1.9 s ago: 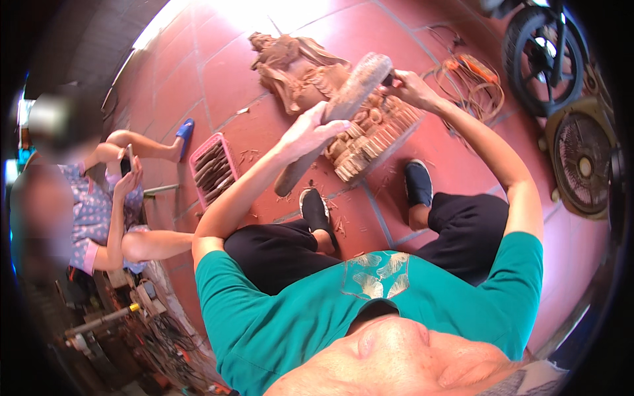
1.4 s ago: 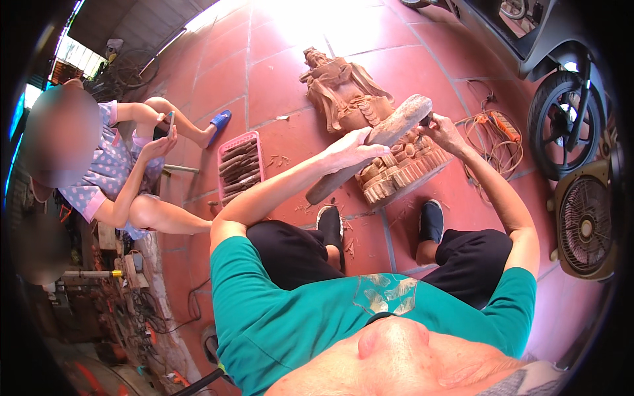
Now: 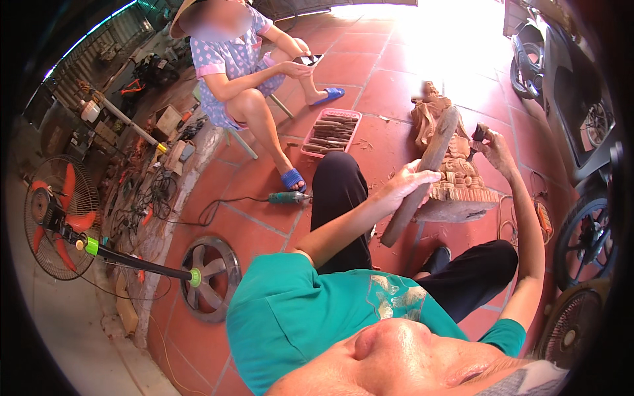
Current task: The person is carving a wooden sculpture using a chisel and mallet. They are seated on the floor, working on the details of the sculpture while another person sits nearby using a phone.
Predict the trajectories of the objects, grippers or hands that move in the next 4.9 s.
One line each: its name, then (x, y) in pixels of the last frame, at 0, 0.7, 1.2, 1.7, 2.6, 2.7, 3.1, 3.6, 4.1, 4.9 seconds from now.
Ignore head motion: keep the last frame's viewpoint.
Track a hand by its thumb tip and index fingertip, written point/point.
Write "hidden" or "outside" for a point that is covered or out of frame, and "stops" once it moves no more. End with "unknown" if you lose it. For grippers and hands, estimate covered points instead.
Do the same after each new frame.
long wooden mallet: (427, 170) (420, 194) (417, 183) (418, 183) (441, 123) (444, 119) (443, 136) (444, 142) (453, 156) (442, 151)
dark-handled carving chisel: (477, 141) (474, 151) (465, 159) (467, 166) (471, 170) (471, 171) (471, 179) stops
left hand: (438, 175)/(434, 171) (432, 196)/(425, 192) (428, 191)/(421, 187) (428, 192)/(422, 186) (448, 140)/(445, 124) (451, 138)/(450, 119) (447, 152)/(450, 131) (447, 156)/(451, 127) (452, 172)/(462, 142) (444, 163)/(449, 140)
right hand: (472, 142)/(475, 136) (467, 149)/(470, 149) (460, 159)/(462, 157) (462, 164)/(464, 162) (464, 166)/(474, 159) (463, 167)/(474, 160) (463, 174)/(474, 172) (459, 173)/(467, 170) stops

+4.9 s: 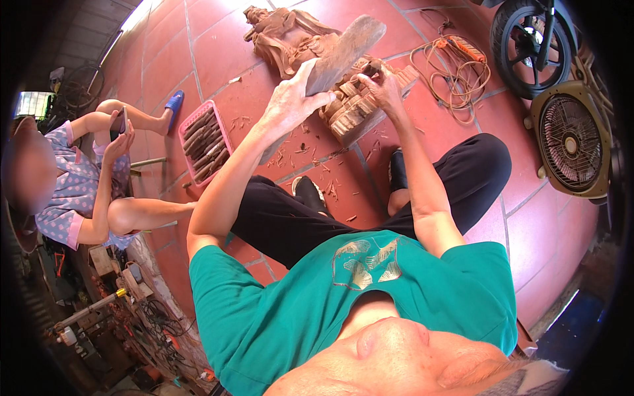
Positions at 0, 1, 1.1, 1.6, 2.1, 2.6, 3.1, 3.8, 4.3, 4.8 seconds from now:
long wooden mallet: (319, 81) (320, 81) (320, 82) (320, 71) (316, 81) (316, 80) (320, 78) (327, 87) (323, 78) (334, 75)
dark-handled carving chisel: (368, 72) (369, 71) (368, 70) (360, 72) (380, 66) (367, 68) (356, 75) (365, 78) (372, 65) (373, 69)
left hand: (333, 95)/(317, 60) (335, 97)/(317, 62) (335, 97)/(317, 62) (337, 86)/(320, 50) (329, 93)/(314, 62) (327, 96)/(312, 63) (333, 94)/(316, 61) (338, 100)/(323, 67) (338, 92)/(320, 60) (346, 92)/(331, 56)
right hand: (359, 77)/(364, 69) (359, 77)/(362, 70) (359, 76)/(362, 70) (350, 75)/(356, 67) (371, 65)/(374, 60) (363, 72)/(365, 57) (351, 78)/(353, 67) (350, 77)/(350, 66) (363, 67)/(367, 56) (360, 70)/(361, 59)

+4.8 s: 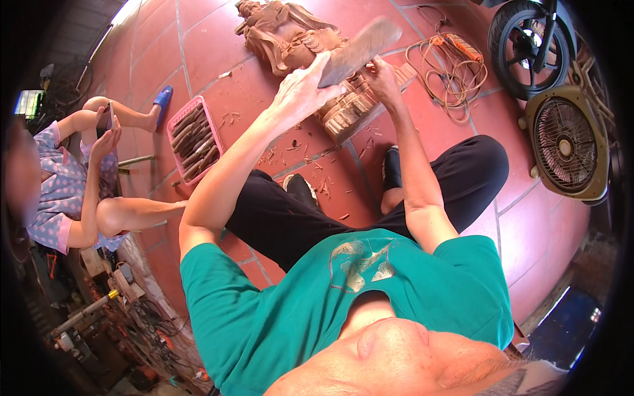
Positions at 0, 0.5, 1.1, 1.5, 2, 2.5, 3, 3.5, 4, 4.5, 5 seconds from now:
long wooden mallet: (330, 72) (337, 75) (322, 69) (327, 64) (334, 59) (314, 64) (319, 68) (319, 70) (329, 82) (319, 77) (326, 71)
dark-handled carving chisel: (369, 66) (375, 69) (370, 60) (366, 61) (361, 66) (385, 57) (384, 62) (362, 68) (362, 77) (375, 63) (370, 64)
left hand: (342, 90)/(327, 52) (342, 91)/(331, 56) (336, 85)/(318, 49) (344, 80)/(327, 43) (349, 79)/(330, 42) (331, 78)/(311, 47) (333, 84)/(314, 50) (334, 87)/(314, 52) (340, 100)/(324, 68) (336, 91)/(317, 58) (340, 88)/(321, 55)
right hand: (355, 67)/(356, 55) (356, 67)/(358, 57) (365, 65)/(368, 49) (364, 67)/(365, 51) (361, 66)/(360, 56) (376, 57)/(384, 51) (374, 58)/(383, 51) (351, 73)/(359, 60) (346, 81)/(355, 69) (362, 66)/(367, 57) (358, 69)/(363, 57)

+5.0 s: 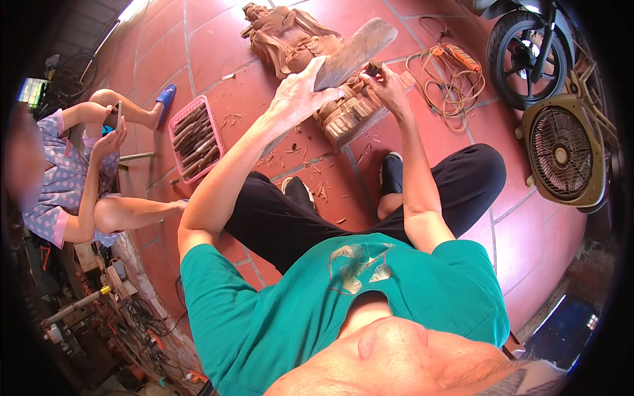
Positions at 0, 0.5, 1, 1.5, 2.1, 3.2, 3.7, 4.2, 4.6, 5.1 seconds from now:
long wooden mallet: (329, 75) (333, 77) (311, 74) (312, 76) (313, 78) (327, 84) (321, 79) (328, 84) (330, 82) (321, 76)
dark-handled carving chisel: (371, 71) (367, 74) (388, 70) (375, 74) (371, 77) (374, 80) (366, 78) (363, 82) (366, 80) (359, 74)
left hand: (342, 93)/(325, 60) (351, 96)/(332, 60) (329, 88)/(310, 61) (329, 93)/(310, 63) (331, 93)/(310, 63) (336, 103)/(322, 68) (332, 97)/(317, 61) (336, 101)/(325, 67) (337, 100)/(325, 65) (332, 94)/(315, 60)
right hand: (360, 75)/(365, 64) (356, 78)/(364, 70) (377, 65)/(383, 67) (359, 70)/(368, 69) (355, 74)/(363, 69) (355, 83)/(361, 78) (348, 80)/(355, 76) (343, 81)/(354, 76) (346, 80)/(356, 74) (343, 77)/(353, 70)

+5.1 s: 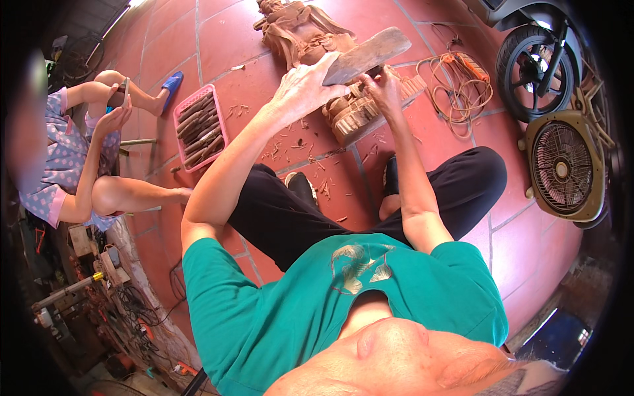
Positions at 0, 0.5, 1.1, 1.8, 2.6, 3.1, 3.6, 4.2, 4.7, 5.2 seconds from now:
long wooden mallet: (338, 71) (338, 65) (332, 67) (325, 58) (324, 67) (320, 66) (318, 73) stops
dark-handled carving chisel: (372, 73) (369, 73) (370, 69) (359, 62) (365, 65) (354, 65) stops
left hand: (347, 90)/(333, 55) (351, 87)/(337, 53) (345, 83)/(329, 50) (343, 72)/(326, 47) (339, 82)/(319, 53) (334, 81)/(317, 56) (331, 87)/(316, 63) (325, 94)/(313, 66) stops
right hand: (356, 75)/(367, 69) (353, 75)/(366, 71) (354, 71)/(364, 68) (344, 66)/(359, 60) (349, 68)/(362, 65) (338, 65)/(354, 57) (344, 67)/(357, 55) stops

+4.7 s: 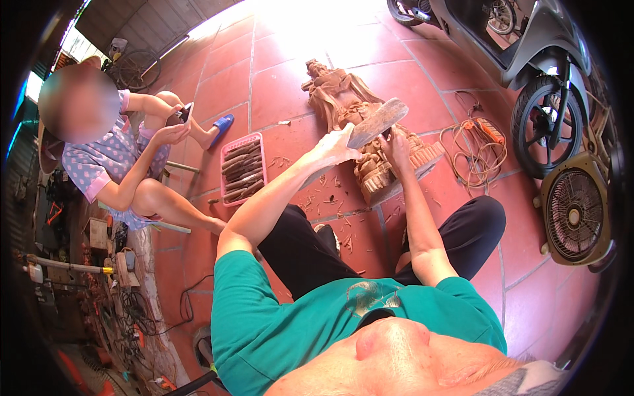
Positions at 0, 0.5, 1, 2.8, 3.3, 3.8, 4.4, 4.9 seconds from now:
long wooden mallet: (355, 139) (356, 139) (355, 138) (356, 139) (361, 142) (360, 142) (329, 111) (335, 129)
left hand: (358, 155)/(351, 130) (360, 156)/(352, 132) (360, 156)/(352, 131) (365, 154)/(353, 130) (371, 157)/(358, 137) (369, 157)/(357, 138) (349, 106)/(339, 101) (351, 117)/(346, 121)

